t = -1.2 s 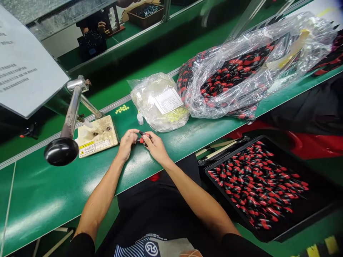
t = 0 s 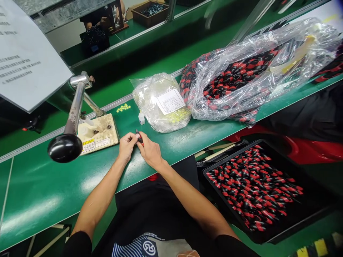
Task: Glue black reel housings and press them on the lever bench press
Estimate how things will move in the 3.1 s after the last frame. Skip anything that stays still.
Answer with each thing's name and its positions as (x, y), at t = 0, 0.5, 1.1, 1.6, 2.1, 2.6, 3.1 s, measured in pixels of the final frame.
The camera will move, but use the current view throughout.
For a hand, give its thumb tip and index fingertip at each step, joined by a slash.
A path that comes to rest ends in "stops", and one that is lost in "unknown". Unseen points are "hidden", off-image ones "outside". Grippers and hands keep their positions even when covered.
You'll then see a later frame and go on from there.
small red and black plastic part: (136, 138) (136, 141) (135, 145) (138, 144) (139, 141) (140, 139) (138, 139)
small red and black plastic parts: (140, 138) (151, 140) (144, 145) (147, 146) (152, 140) (153, 139) hidden
left hand: (139, 134)/(136, 141) (138, 136)/(136, 134) (139, 133)/(141, 135) (140, 136)/(143, 139) (142, 137)/(143, 135) (139, 136)/(138, 135) (138, 136)/(138, 135)
right hand: (137, 141)/(137, 133) (147, 141)/(145, 144) (140, 145)/(138, 147) (141, 144)/(140, 148) (150, 130)/(146, 138) (149, 135)/(144, 139) unknown

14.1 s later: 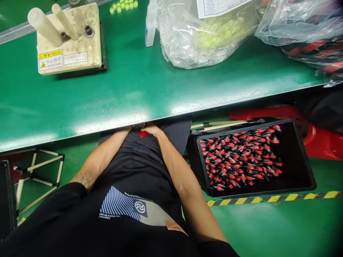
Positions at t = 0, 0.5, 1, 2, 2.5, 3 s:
black smartphone: (139, 127) (140, 127) (145, 124) (147, 124) stops

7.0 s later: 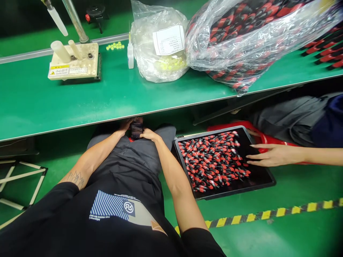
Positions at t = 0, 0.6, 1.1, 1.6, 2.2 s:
left hand: (133, 118)/(134, 120) (136, 118)/(134, 119) (133, 115)/(134, 117) (131, 114)/(133, 118) (144, 118)/(141, 121)
right hand: (139, 137)/(137, 133) (139, 137)/(136, 131) (138, 139)/(137, 134) (136, 136)/(137, 129) (145, 121)/(153, 111)

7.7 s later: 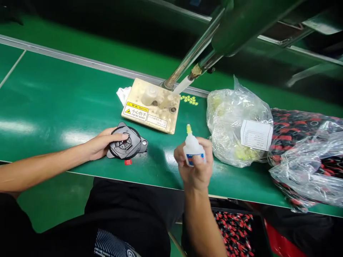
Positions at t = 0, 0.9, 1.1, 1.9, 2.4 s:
small white glue bottle: (193, 148) (190, 125) (190, 124) (186, 153) (178, 148)
right hand: (193, 154)/(191, 142) (204, 113)/(185, 121) (206, 116)/(188, 118) (167, 150)/(173, 147) (163, 145)/(170, 140)

